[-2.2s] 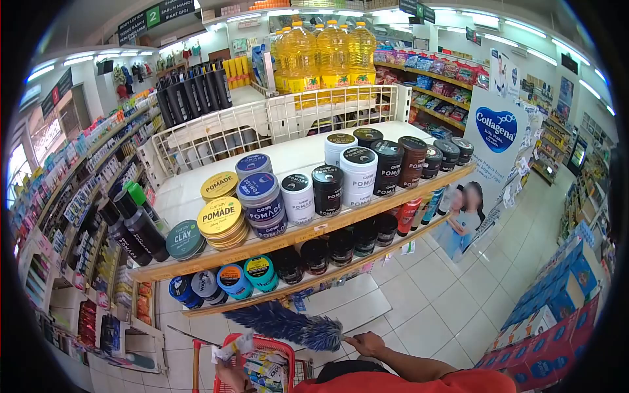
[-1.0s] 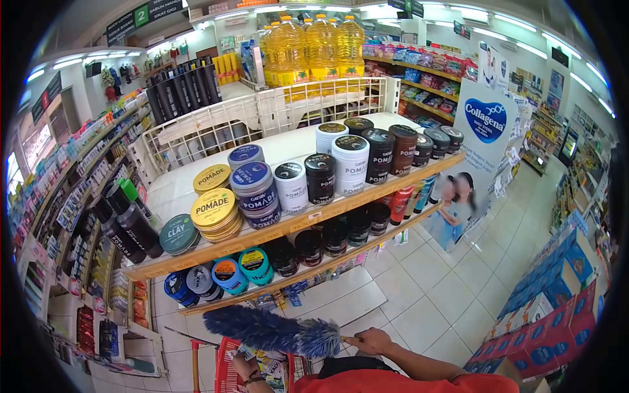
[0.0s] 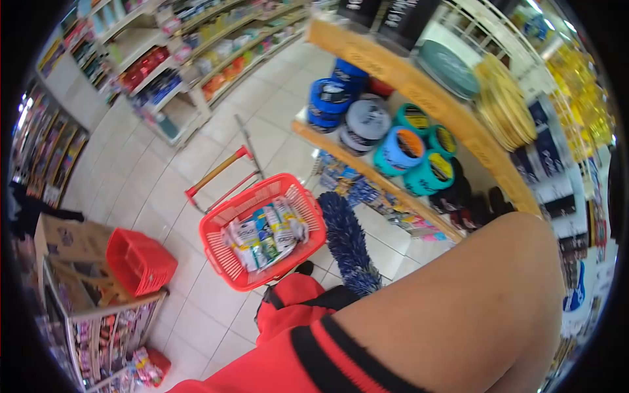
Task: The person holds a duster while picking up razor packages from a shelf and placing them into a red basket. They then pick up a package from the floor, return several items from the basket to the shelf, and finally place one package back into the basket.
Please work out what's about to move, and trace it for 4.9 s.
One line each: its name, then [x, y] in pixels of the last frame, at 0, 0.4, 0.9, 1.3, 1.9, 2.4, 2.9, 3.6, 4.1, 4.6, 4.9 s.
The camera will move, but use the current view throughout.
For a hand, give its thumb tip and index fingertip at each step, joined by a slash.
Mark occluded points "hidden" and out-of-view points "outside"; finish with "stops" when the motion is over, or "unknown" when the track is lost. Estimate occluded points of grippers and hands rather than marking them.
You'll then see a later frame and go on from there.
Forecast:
blue fluffy duster: [352, 251] [372, 227] [375, 264] [387, 256] [376, 261] [365, 259] [353, 301] [343, 300] [340, 300] stops
white and yellow Schick razor pack: hidden hidden [372, 248] [337, 223] [343, 217] [387, 231] [419, 271] [458, 252] [467, 230] stops
left hand: [469, 362]/[473, 354] [476, 388]/[479, 381] [364, 238]/[367, 242] [326, 214]/[331, 219] [323, 210]/[336, 205] [345, 224]/[349, 222] [421, 264]/[420, 263] [465, 242]/[463, 240] [479, 218]/[480, 216] stops
right hand: [384, 311]/[383, 316] [399, 311]/[402, 316] [377, 318]/[371, 329] [388, 305]/[384, 315] [376, 318]/[368, 328] [377, 318]/[369, 327] [348, 331]/[340, 340] [338, 331]/[333, 339] [334, 331]/[330, 339] stops

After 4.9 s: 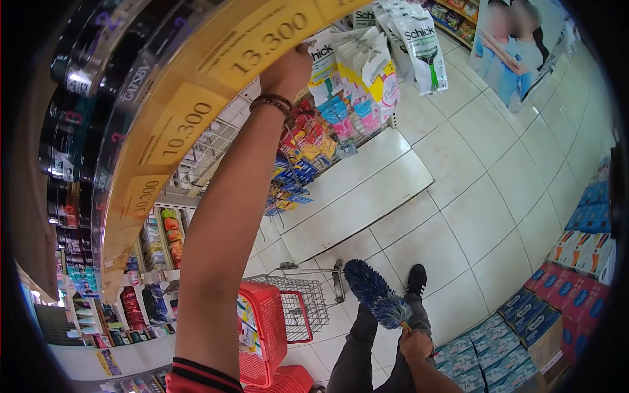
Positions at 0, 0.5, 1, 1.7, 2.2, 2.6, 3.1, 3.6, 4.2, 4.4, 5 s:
blue fluffy duster: [378, 297] [382, 295] [385, 294] [383, 293] [383, 291] [384, 289] [386, 288] [388, 289] stops
white and yellow Schick razor pack: [323, 67] [316, 84] [309, 102] [302, 106] [315, 75] [322, 76] [330, 89] [357, 108] [332, 108] [316, 106] [318, 91]
pink and yellow Intuition razor pack: [374, 71] [374, 71] [374, 71] [374, 71] [374, 71] [374, 71] [374, 71] [374, 71] [353, 93] [331, 81] [337, 78]
left hand: [299, 45]/[299, 38] [303, 80]/[309, 77] [287, 82]/[350, 81] [277, 80]/[344, 81] [309, 61]/[308, 60] [321, 69]/[309, 67] [314, 82]/[308, 73] [351, 80]/[350, 78] [323, 70]/[316, 66] [305, 60]/[300, 62] [306, 48]/[303, 67]
right hand: [406, 330]/[414, 338] [407, 331]/[414, 339] [410, 330]/[417, 339] [410, 329]/[416, 337] [410, 328]/[417, 336] [412, 327]/[418, 336] [413, 326]/[419, 335] [413, 327]/[419, 336] [418, 326]/[424, 336] stops

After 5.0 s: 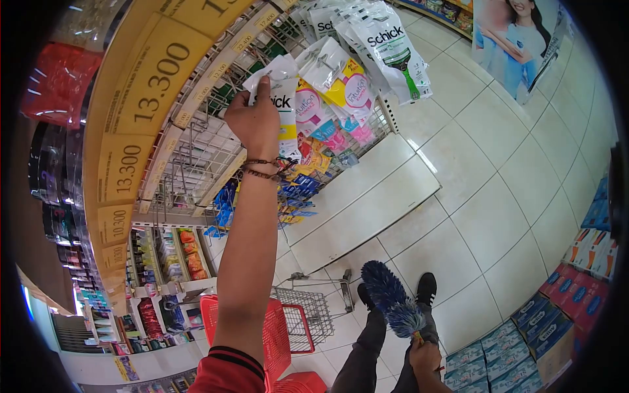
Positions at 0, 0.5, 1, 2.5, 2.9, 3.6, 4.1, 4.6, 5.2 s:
white and yellow Schick razor pack: [282, 120] [284, 116] [336, 119] [286, 124] [348, 113] [341, 128] [277, 134] [281, 128] [286, 117]
pink and yellow Intuition razor pack: [304, 101] [305, 103] [275, 85] hidden hidden hidden hidden hidden hidden
pink and yellow Intuition razor pack: [345, 84] [345, 84] [348, 82] [302, 103] [276, 86] [276, 86] hidden hidden hidden
pink and yellow Intuition razor pack: hidden hidden hidden [330, 81] [322, 66] [346, 86] [289, 108] [299, 106] [303, 102]
left hand: [263, 77]/[265, 96] [262, 80]/[251, 92] [322, 82]/[308, 83] [262, 89]/[249, 93] [327, 77]/[313, 73] [323, 87]/[317, 85] [259, 91]/[255, 91] [262, 89]/[259, 96] [259, 76]/[260, 98]

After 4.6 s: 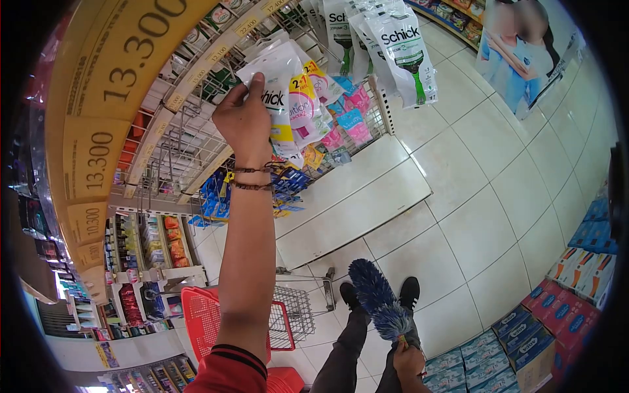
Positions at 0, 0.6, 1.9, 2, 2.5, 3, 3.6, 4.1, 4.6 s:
white and yellow Schick razor pack: [278, 120] [284, 109] [287, 103] [290, 106] [298, 139] [349, 87] stops
pink and yellow Intuition razor pack: [300, 98] [305, 95] [296, 81] [299, 81] [311, 74] [311, 74] [300, 88] [298, 87] [293, 89]
left hand: [263, 76]/[258, 84] [261, 63]/[259, 86] [262, 61]/[252, 77] [264, 63]/[254, 77] [269, 106]/[262, 113] [319, 64]/[326, 79] [264, 89]/[271, 92] [267, 91]/[256, 85] [335, 80]/[304, 68]

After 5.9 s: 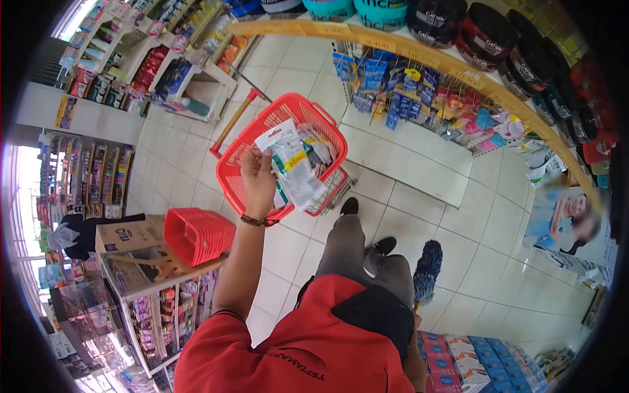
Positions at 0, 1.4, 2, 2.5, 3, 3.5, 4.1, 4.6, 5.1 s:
blue fluffy duster: [427, 275] [464, 203] [472, 205] [418, 176] [396, 190] [397, 188] [419, 240] [399, 255] [401, 260]
white and yellow Schick razor pack: [292, 165] [395, 240] [398, 234] [405, 259] [409, 275] [413, 261] [401, 212] [479, 162] [481, 161]
pink and yellow Intuition razor pack: [521, 124] [521, 124] [521, 124] [521, 124] [521, 124] [521, 124] [521, 124] [521, 124] [525, 137]
left hand: [268, 154]/[270, 154] [390, 200]/[388, 204] [394, 200]/[391, 202] [401, 240]/[396, 234] [395, 258]/[393, 270] [398, 220]/[409, 228] [387, 196]/[398, 196] [502, 142]/[492, 131] [504, 128]/[505, 141]
right hand: [409, 307]/[410, 315] [397, 281]/[414, 278] [399, 277]/[415, 278] [393, 273]/[403, 271] [390, 275]/[397, 271] [403, 271]/[401, 276] [409, 302]/[406, 309] [392, 298]/[386, 306] [386, 300]/[383, 307]

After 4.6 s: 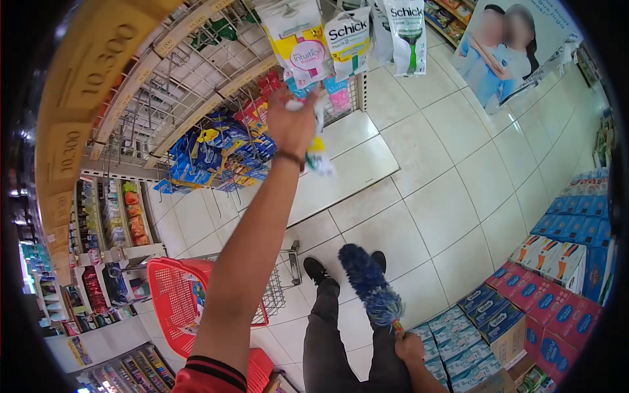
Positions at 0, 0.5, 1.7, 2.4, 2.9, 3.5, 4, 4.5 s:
blue fluffy duster: [372, 287] [381, 286] [381, 286] [344, 249] [398, 249] [396, 251] [340, 276] [352, 238]
white and yellow Schick razor pack: [316, 145] [287, 162] [277, 169] [273, 202] [321, 116] [344, 170] [236, 247] [142, 315]
pink and yellow Intuition razor pack: [300, 45] [280, 58] [288, 56] [307, 46] [307, 46] [307, 46] hidden hidden
left hand: [310, 91]/[291, 96] [267, 87]/[292, 93] [268, 82]/[300, 98] [259, 172]/[260, 165] [331, 98]/[320, 96] [356, 160]/[337, 152] [251, 240]/[262, 230] [118, 321]/[119, 302]
right hand: [400, 332]/[405, 339] [398, 335]/[404, 340] [396, 335]/[404, 337] [397, 329]/[393, 332] [411, 326]/[407, 338] [412, 329]/[408, 339] [414, 346]/[415, 348] [422, 330]/[430, 331]

